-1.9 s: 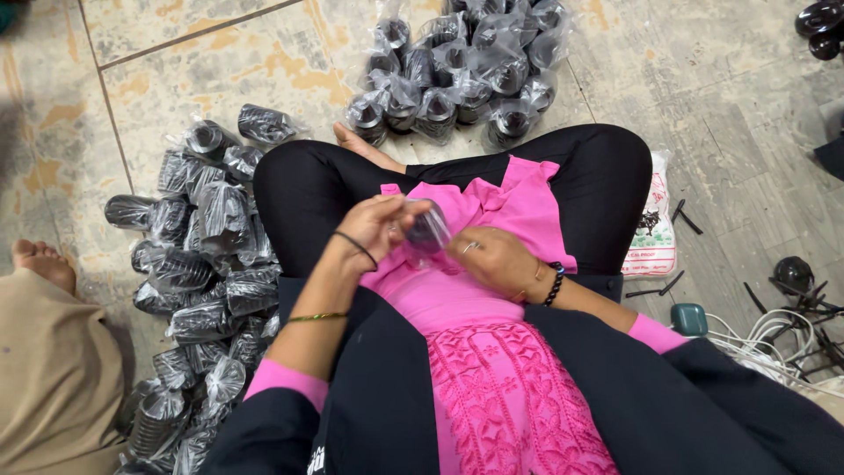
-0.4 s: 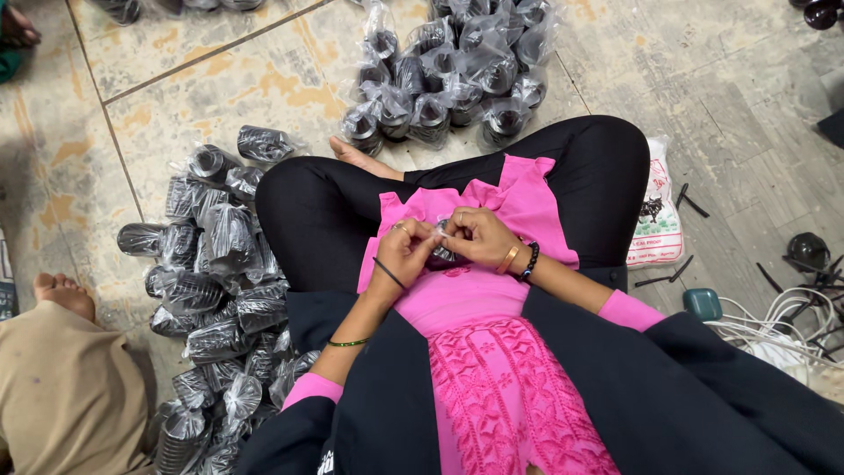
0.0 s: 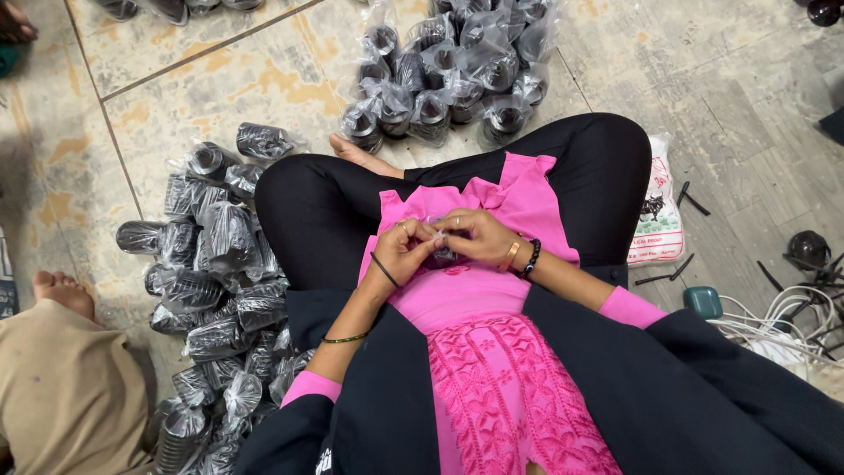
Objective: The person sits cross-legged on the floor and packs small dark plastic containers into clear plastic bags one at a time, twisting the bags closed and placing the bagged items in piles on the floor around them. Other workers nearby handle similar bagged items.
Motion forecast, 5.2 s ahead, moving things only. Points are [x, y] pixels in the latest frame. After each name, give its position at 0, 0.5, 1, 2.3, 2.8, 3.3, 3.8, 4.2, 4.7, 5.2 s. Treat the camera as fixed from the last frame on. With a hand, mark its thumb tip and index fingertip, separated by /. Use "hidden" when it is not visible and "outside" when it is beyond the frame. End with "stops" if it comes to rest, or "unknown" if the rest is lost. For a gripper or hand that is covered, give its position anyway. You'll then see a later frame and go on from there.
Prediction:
dark ribbed container in clear bag: [443, 249] [441, 248] [444, 245] [442, 215] [440, 207] [435, 214] [454, 247] [462, 253] [452, 249] [445, 251]
left hand: [438, 241]/[429, 242] [433, 235]/[426, 235] [434, 232]/[428, 232] [426, 217]/[420, 223] [426, 221]/[415, 226] [419, 222]/[417, 222] [454, 235]/[456, 232] [454, 239]/[454, 236] [442, 236]/[440, 230] [440, 231]/[436, 228]
right hand: [445, 240]/[434, 230] [445, 240]/[448, 236] [443, 235]/[442, 226] [445, 228]/[445, 211] [455, 215]/[462, 214] [449, 220]/[456, 215] [461, 226]/[465, 222] [463, 224]/[460, 225] [450, 234]/[451, 228] [451, 238]/[453, 231]

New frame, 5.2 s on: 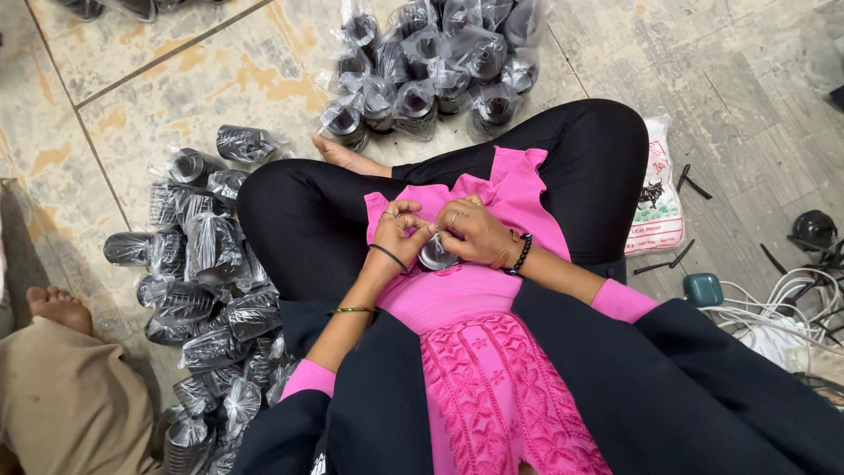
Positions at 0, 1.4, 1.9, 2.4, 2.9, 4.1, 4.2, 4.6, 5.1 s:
dark ribbed container in clear bag: [438, 249] [390, 238] [149, 377] stops
dark ribbed container in clear bag: [344, 127] [344, 127] [344, 127] [351, 138] [349, 174] [384, 299] [394, 297] [423, 276] [428, 247]
left hand: [432, 228]/[428, 225] [358, 221]/[372, 218] [264, 138]/[261, 135] [345, 132]/[339, 135] [333, 187]/[348, 155] [421, 255]/[407, 256] [423, 245]/[410, 244] [416, 299]/[401, 274] [380, 221]/[382, 218]
right hand: [443, 237]/[445, 230] [418, 226]/[422, 221] [373, 147]/[376, 155] [361, 156]/[350, 156] [408, 172]/[397, 157] [410, 296]/[398, 249] [409, 292]/[390, 250] [446, 294]/[426, 270] [447, 276]/[446, 260]

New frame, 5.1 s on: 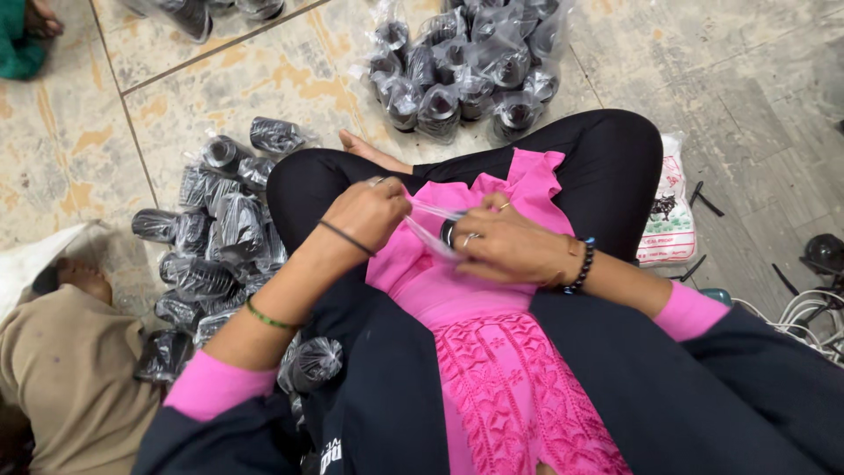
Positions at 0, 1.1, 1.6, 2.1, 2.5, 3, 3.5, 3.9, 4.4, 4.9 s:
dark ribbed container in clear bag: [451, 234] [457, 241] [457, 242] [449, 243] [440, 218] [439, 227] [451, 207] [442, 206] [440, 227] [473, 239]
left hand: [402, 216]/[403, 214] [453, 198]/[440, 213] [450, 228]/[435, 229] [438, 218]/[428, 227] [436, 221]/[431, 226] [441, 223]/[433, 225] [436, 199]/[427, 204] [417, 196]/[409, 206] [431, 221]/[425, 226] [476, 275]/[465, 270]
right hand: [463, 273]/[464, 257] [467, 247]/[457, 235] [460, 223]/[456, 211] [444, 233]/[441, 214] [446, 223]/[454, 219] [448, 228]/[451, 225] [457, 204]/[452, 190] [477, 179]/[482, 177] [445, 193]/[438, 182] [450, 244]/[439, 240]

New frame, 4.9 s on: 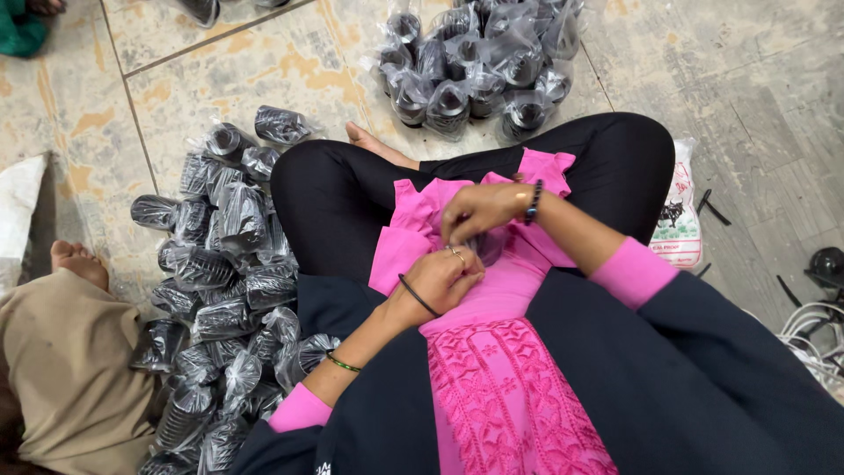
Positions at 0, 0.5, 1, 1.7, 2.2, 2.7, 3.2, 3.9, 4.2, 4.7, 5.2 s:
dark ribbed container in clear bag: [480, 243] [466, 229] [470, 236] [448, 225] [447, 226] [451, 223] [439, 203] [450, 220] [444, 221] [457, 232] [454, 205]
left hand: [481, 279]/[469, 274] [440, 228]/[431, 237] [473, 233]/[457, 234] [442, 222]/[435, 228] [446, 217]/[437, 222] [437, 209]/[424, 212] [430, 213]/[420, 214] [435, 223]/[432, 219] [428, 219]/[424, 222] [452, 216]/[457, 219] [452, 205]/[450, 197]
right hand: [454, 245]/[443, 241] [497, 214]/[497, 207] [470, 209]/[476, 201] [452, 226]/[448, 218] [454, 220]/[459, 220] [456, 214]/[452, 198] [462, 199]/[467, 198] [460, 210]/[467, 207] [458, 209]/[465, 206] [463, 215]/[466, 210] [462, 207]/[453, 196]

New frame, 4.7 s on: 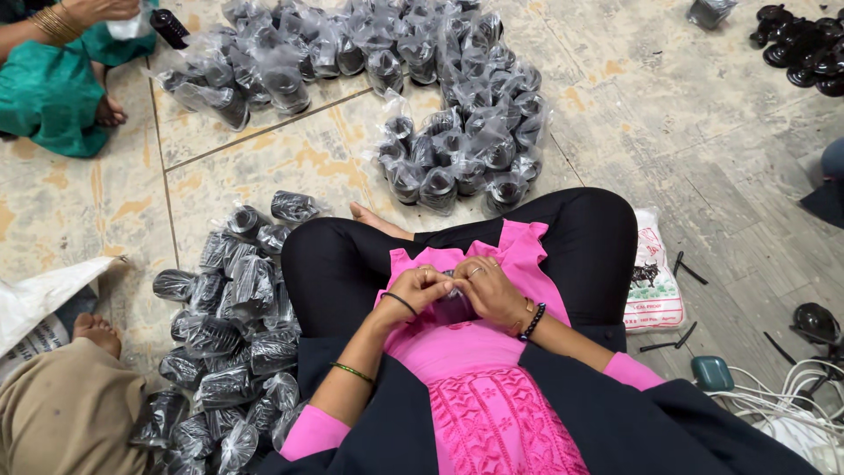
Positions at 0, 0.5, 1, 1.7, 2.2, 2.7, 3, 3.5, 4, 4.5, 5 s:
dark ribbed container in clear bag: [452, 300] [448, 274] [450, 283] [445, 289] [397, 273] [238, 333] stops
dark ribbed container in clear bag: [438, 190] [438, 190] [438, 190] [438, 190] [438, 190] [438, 190] [443, 192] [455, 199] [445, 279] [450, 304] [439, 292]
left hand: [449, 286]/[454, 288] [448, 275]/[445, 268] [444, 273]/[447, 280] [434, 266]/[442, 268] [381, 276]/[377, 276] [405, 239]/[406, 230] [429, 215]/[430, 217] [426, 211]/[429, 218] [452, 253]/[449, 255] [420, 314]/[414, 308] [434, 283]/[418, 288]
right hand: [458, 284]/[461, 279] [457, 276]/[449, 267] [454, 285]/[451, 275] [448, 275]/[449, 269] [422, 270]/[427, 265] [454, 201]/[460, 201] [453, 181]/[450, 184] [470, 205]/[456, 202] [464, 289]/[453, 265] [480, 326]/[475, 315] [487, 270]/[487, 263]

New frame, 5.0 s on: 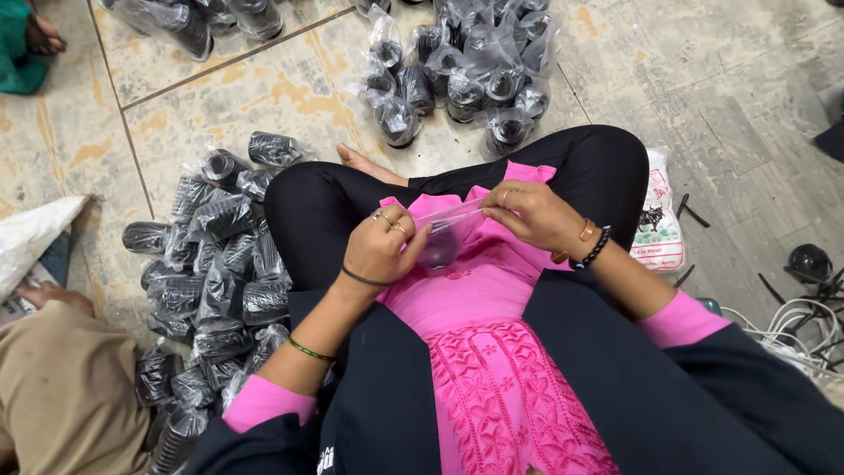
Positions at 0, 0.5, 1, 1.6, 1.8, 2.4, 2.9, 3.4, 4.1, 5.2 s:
dark ribbed container in clear bag: [438, 241] [431, 236] [451, 241] [448, 226] [445, 244] [447, 235] [439, 219] [445, 233] [443, 217] [421, 209]
left hand: [429, 229]/[412, 236] [419, 191]/[420, 207] [449, 224]/[431, 232] [434, 225]/[425, 228] [435, 232]/[422, 234] [442, 232]/[431, 233] [421, 213]/[411, 220] [431, 207]/[427, 212] [433, 212]/[426, 214] [400, 209]/[393, 214]
right hand: [485, 214]/[485, 207] [460, 259]/[452, 251] [453, 231]/[449, 211] [448, 232]/[454, 224] [449, 248]/[453, 241] [450, 232]/[454, 226] [453, 209]/[456, 207] [446, 221]/[449, 214] [445, 222]/[448, 214] [434, 203]/[440, 196]

